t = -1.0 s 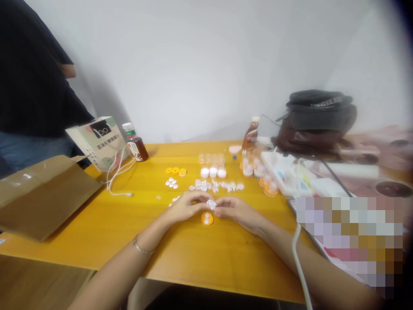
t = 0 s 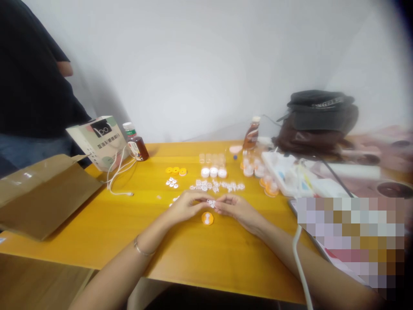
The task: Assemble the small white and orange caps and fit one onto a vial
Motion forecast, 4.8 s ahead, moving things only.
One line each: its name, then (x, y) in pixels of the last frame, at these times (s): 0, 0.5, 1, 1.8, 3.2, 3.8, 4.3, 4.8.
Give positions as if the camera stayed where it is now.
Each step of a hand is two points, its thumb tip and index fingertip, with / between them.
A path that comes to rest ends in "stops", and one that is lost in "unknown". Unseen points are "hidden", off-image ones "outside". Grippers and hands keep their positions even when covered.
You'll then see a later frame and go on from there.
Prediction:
orange cap with white center: (208, 219) (208, 219) (209, 216) (212, 209) (215, 204) (217, 197) (218, 199) (218, 201)
white round plastic cap: (212, 203) (210, 200) (206, 207) hidden (204, 194) (208, 194) (213, 199) (214, 203)
left hand: (210, 204)/(216, 201) (211, 200)/(212, 194) (208, 209)/(211, 207) (196, 200)/(198, 200) (205, 198)/(207, 185) (206, 196)/(211, 187) (209, 204)/(219, 194) (206, 205)/(219, 196)
right hand: (216, 204)/(216, 204) (213, 205)/(215, 204) (210, 219)/(210, 213) (214, 213)/(213, 208) (214, 210)/(216, 201) (215, 202)/(213, 191) (215, 206)/(212, 194) (215, 208)/(215, 192)

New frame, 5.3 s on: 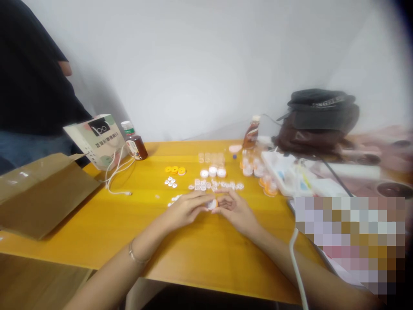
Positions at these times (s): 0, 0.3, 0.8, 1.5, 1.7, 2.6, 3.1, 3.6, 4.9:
white round plastic cap: (213, 204) (211, 205) (212, 203) (211, 202) (210, 203) (211, 204) (212, 203) (218, 195) (216, 198)
small white plastic insert: hidden hidden (191, 201) (205, 197) (207, 200) (209, 203) (211, 201) (218, 191) hidden
clear plastic vial: (201, 158) (201, 158) (201, 158) (201, 158) (201, 158) (201, 158) (201, 158) hidden (211, 192)
left hand: (205, 207)/(217, 198) (207, 209)/(218, 198) (196, 195)/(198, 192) (205, 199)/(205, 193) (207, 202)/(207, 200) (206, 206)/(208, 206) (210, 205)/(210, 200) (203, 159)/(203, 150) (210, 194)/(212, 186)
right hand: (214, 210)/(215, 194) (213, 210)/(215, 195) (215, 202)/(214, 195) (211, 207)/(210, 198) (211, 208)/(210, 198) (209, 209)/(208, 200) (209, 209)/(209, 197) (217, 201)/(217, 191) (213, 203)/(210, 193)

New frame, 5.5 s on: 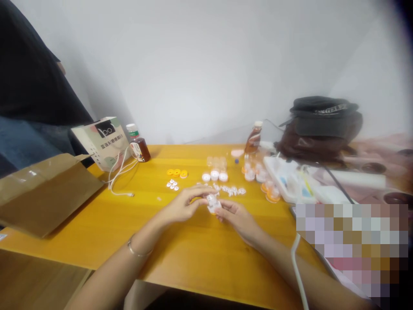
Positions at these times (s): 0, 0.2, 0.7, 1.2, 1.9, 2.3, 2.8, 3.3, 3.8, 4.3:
orange cap with white center: (217, 210) (216, 212) (212, 217) hidden hidden hidden hidden (219, 210) hidden hidden
clear plastic vial: (212, 201) (212, 203) (209, 206) (211, 202) (212, 202) (212, 205) (213, 198) (214, 198) (212, 196) (231, 193)
left hand: (208, 200)/(219, 193) (208, 202)/(216, 195) (206, 203)/(216, 198) (208, 203)/(215, 192) (208, 199)/(212, 191) (213, 200)/(210, 201) (213, 210)/(215, 203) (217, 209)/(219, 206) (217, 208)/(212, 200) (221, 215)/(215, 198)
right hand: (214, 209)/(208, 206) (213, 211)/(206, 204) (213, 210)/(210, 214) (212, 209)/(208, 208) (212, 208)/(209, 207) (211, 210)/(208, 206) (216, 205)/(214, 214) (223, 201)/(214, 213) (217, 204)/(212, 208) (228, 194)/(230, 192)

